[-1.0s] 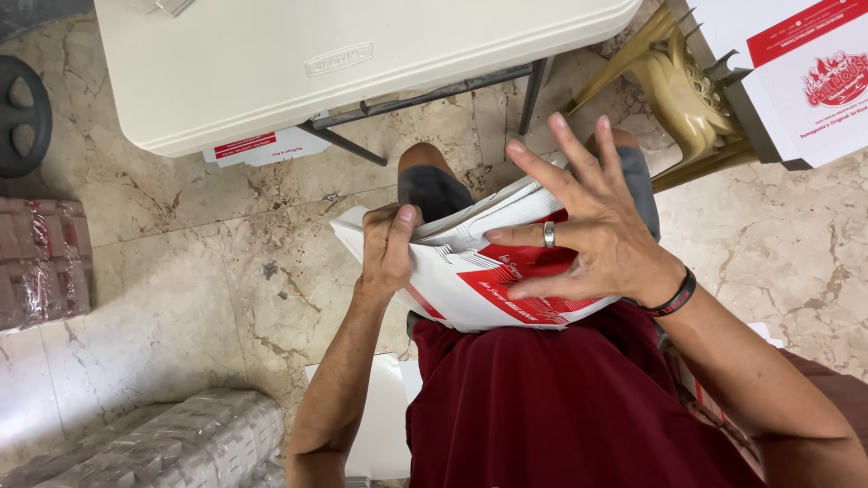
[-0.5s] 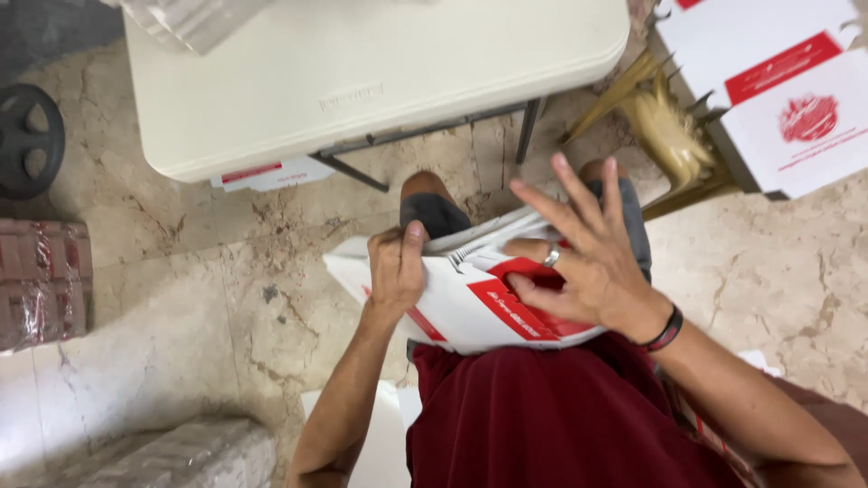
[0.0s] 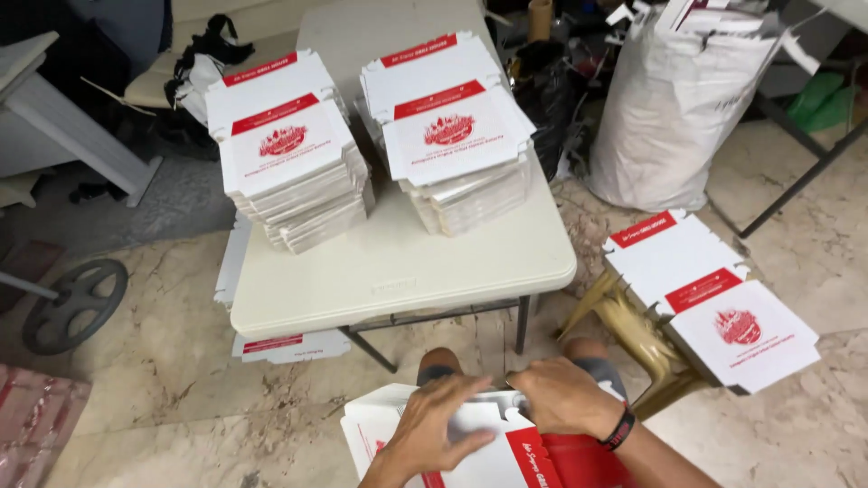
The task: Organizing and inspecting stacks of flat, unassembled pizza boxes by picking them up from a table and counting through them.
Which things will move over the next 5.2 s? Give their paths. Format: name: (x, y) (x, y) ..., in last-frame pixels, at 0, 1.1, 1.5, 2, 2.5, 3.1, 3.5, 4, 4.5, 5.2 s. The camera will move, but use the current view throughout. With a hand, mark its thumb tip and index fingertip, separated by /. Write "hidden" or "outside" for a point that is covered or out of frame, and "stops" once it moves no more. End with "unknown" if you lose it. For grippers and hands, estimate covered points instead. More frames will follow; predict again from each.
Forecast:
stack of flat white and red pizza boxes: (481, 447) (509, 393) (486, 419) (482, 431) (406, 243) (436, 223) (436, 227) (438, 211) (510, 216) (707, 325)
left hand: (493, 433)/(491, 379) (412, 47)/(407, 30) (414, 386)/(416, 363) (375, 428)/(380, 400) (301, 265)/(278, 220) (343, 252)/(317, 215) (324, 252)/(283, 213) (350, 255)/(304, 226) (389, 253)/(355, 217) (659, 231)/(642, 233)
right hand: (532, 405)/(529, 404) (537, 385)/(583, 378) (518, 424)/(552, 398) (528, 411)/(572, 382) (475, 222)/(516, 192) (532, 230)/(592, 163) (559, 220)/(591, 181) (543, 207)/(575, 171) (676, 236)/(668, 226) (808, 398)/(810, 406)

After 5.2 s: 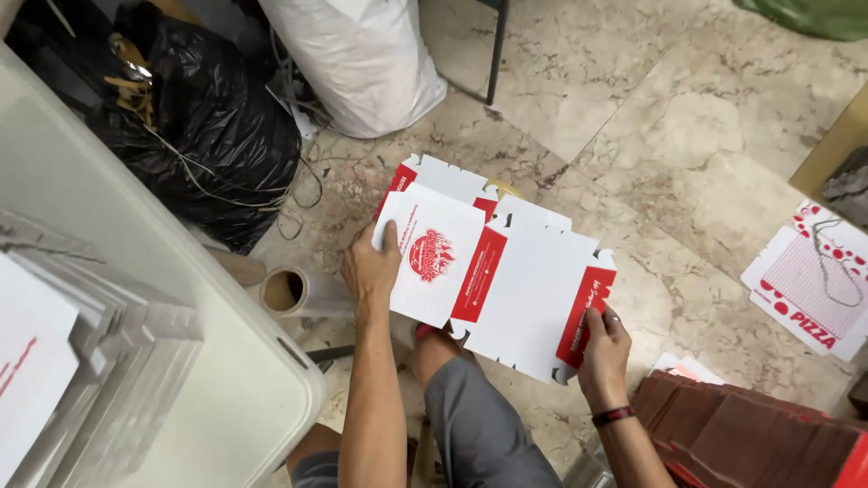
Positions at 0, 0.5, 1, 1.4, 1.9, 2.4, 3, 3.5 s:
stack of flat white and red pizza boxes: (491, 282) (483, 234) (484, 235) (481, 235) (480, 221) stops
left hand: (394, 224)/(385, 225) (390, 172)/(385, 177) (397, 181)/(396, 198) (383, 171)/(367, 186) (394, 270)/(394, 271) (403, 268)/(393, 261) (349, 464)/(334, 440) (322, 438)/(324, 431)
right hand: (588, 309)/(594, 302) (564, 256)/(573, 255) (550, 253)/(571, 259) (590, 241)/(568, 256) (587, 261)/(567, 268) (563, 261)/(548, 268) (515, 390)/(505, 377) (518, 387)/(519, 385)

